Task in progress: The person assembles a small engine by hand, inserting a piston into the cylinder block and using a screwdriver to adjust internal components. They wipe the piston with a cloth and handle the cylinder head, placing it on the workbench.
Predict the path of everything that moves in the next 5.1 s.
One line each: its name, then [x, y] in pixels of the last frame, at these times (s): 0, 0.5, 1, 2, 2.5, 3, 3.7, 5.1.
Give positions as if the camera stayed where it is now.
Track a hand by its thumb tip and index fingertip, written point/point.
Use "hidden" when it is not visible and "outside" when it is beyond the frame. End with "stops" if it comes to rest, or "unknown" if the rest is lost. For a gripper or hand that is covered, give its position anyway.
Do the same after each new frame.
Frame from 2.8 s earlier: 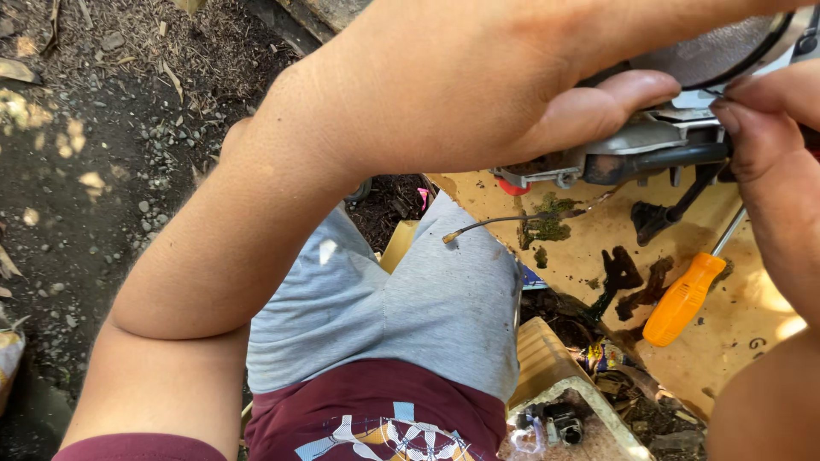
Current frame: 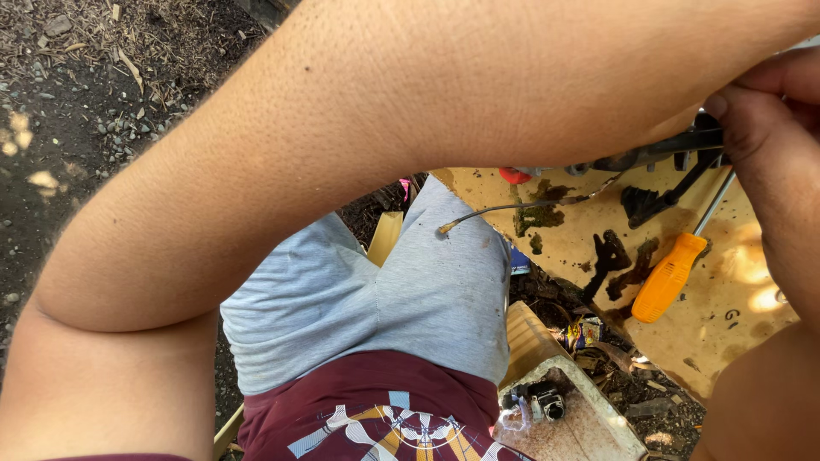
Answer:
round metal piston: hidden hidden [706, 41] [741, 39] hidden hidden hidden outside
right hand: [740, 100]/[709, 87] [706, 91]/[686, 78] [720, 118]/[717, 103] [707, 132]/[707, 122] [722, 127]/[724, 119] [745, 130]/[746, 121] [792, 142]/[785, 131] [701, 188]/[732, 153]

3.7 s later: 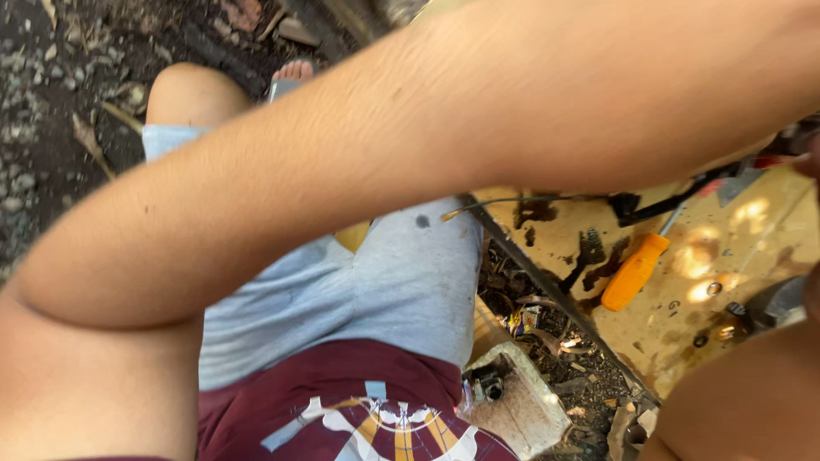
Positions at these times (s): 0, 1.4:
left hand: [726, 80]/[768, 61] [714, 185]/[804, 177]
right hand: [773, 166]/[764, 155] [767, 212]/[784, 181]

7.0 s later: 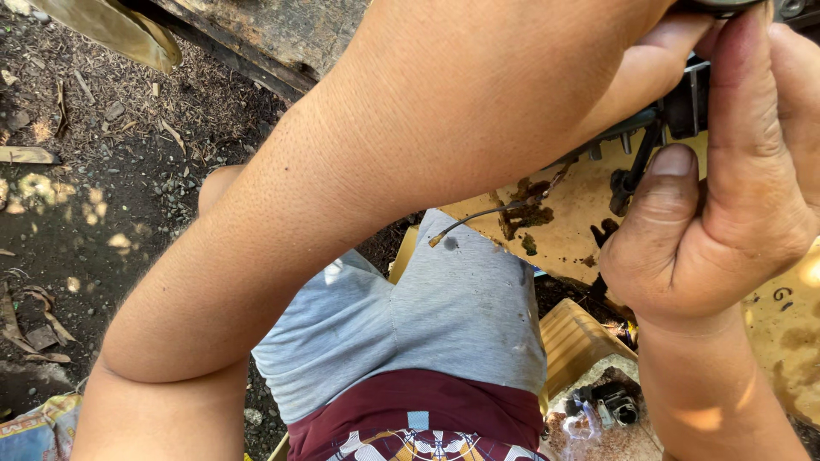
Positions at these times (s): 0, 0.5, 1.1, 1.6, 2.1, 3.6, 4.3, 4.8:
round metal piston: [724, 4] outside [713, 4] [707, 18] [698, 21] [718, 27] [745, 24] [773, 21]
right hand: [682, 162]/[749, 53] [678, 160]/[740, 58] [648, 166]/[718, 53] [685, 164]/[722, 80] [678, 170]/[691, 93] [711, 167]/[715, 88] [729, 165]/[741, 89] [742, 157]/[747, 87]

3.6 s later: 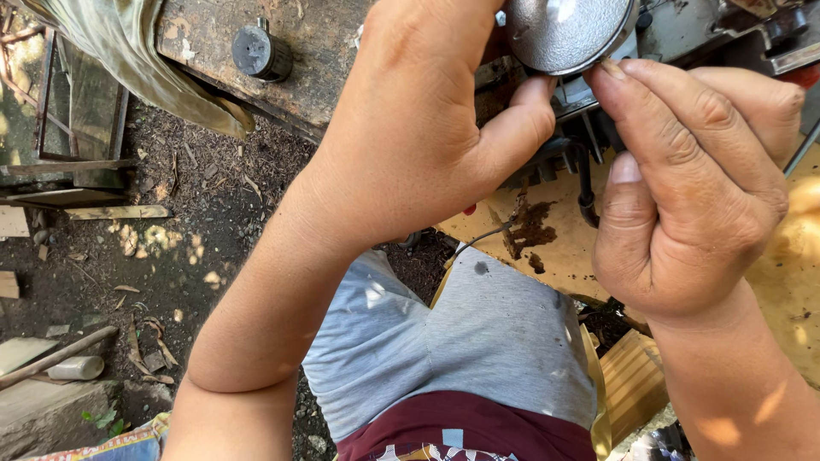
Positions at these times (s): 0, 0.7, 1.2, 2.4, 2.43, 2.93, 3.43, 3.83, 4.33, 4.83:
orange-handled screwdriver: hidden hidden [803, 246] [803, 246] [803, 246] [806, 252] outside outside [807, 76] [791, 38]
round metal piston: [571, 22] [584, 17] [603, 9] [586, 36] [583, 45] [622, 27] [633, 41] [627, 49] [651, 38] [679, 18]
left hand: [528, 91]/[511, 31] [538, 87]/[547, 18] [562, 94]/outside [583, 72]/[584, 20] [587, 76]/[585, 30] [608, 75]/outside [597, 98]/outside [603, 103]/outside [602, 107]/outside [620, 102]/outside
right hand: [622, 149]/[606, 72] [642, 144]/[625, 69] [643, 135]/[627, 67] outside outside [734, 285]/[806, 224] unknown

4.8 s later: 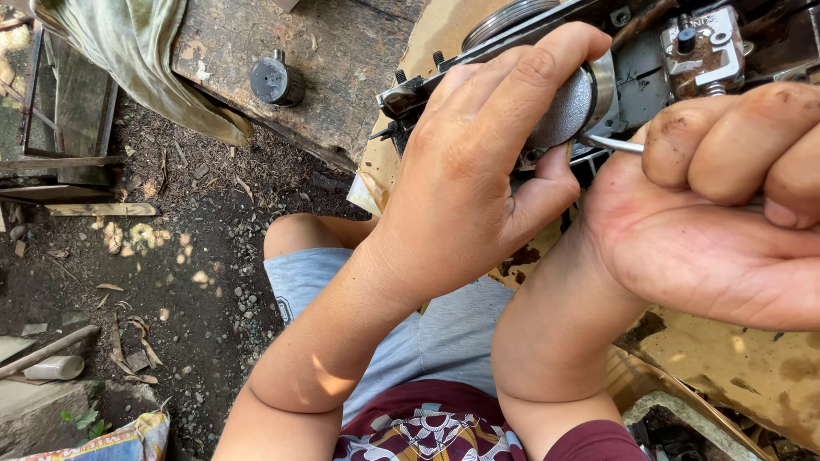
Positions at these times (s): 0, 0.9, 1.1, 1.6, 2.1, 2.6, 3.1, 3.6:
orange-handled screwdriver: [625, 147] [622, 123] [617, 128] [615, 130] [606, 136] [597, 151] [623, 147] [606, 147]
left hand: [541, 160]/[575, 58] [543, 163]/[573, 51] [543, 160]/[570, 54] [543, 156]/[578, 38] [535, 157]/[580, 51] [545, 161]/[582, 49] [545, 170]/[587, 57] [538, 169]/[577, 55]
right hand: outside/[787, 200] outside/[786, 199] [726, 158]/[759, 201] [647, 145]/[726, 208] [584, 159]/[650, 220] [647, 164]/[712, 218] [677, 173]/[734, 228] [639, 162]/[705, 227]

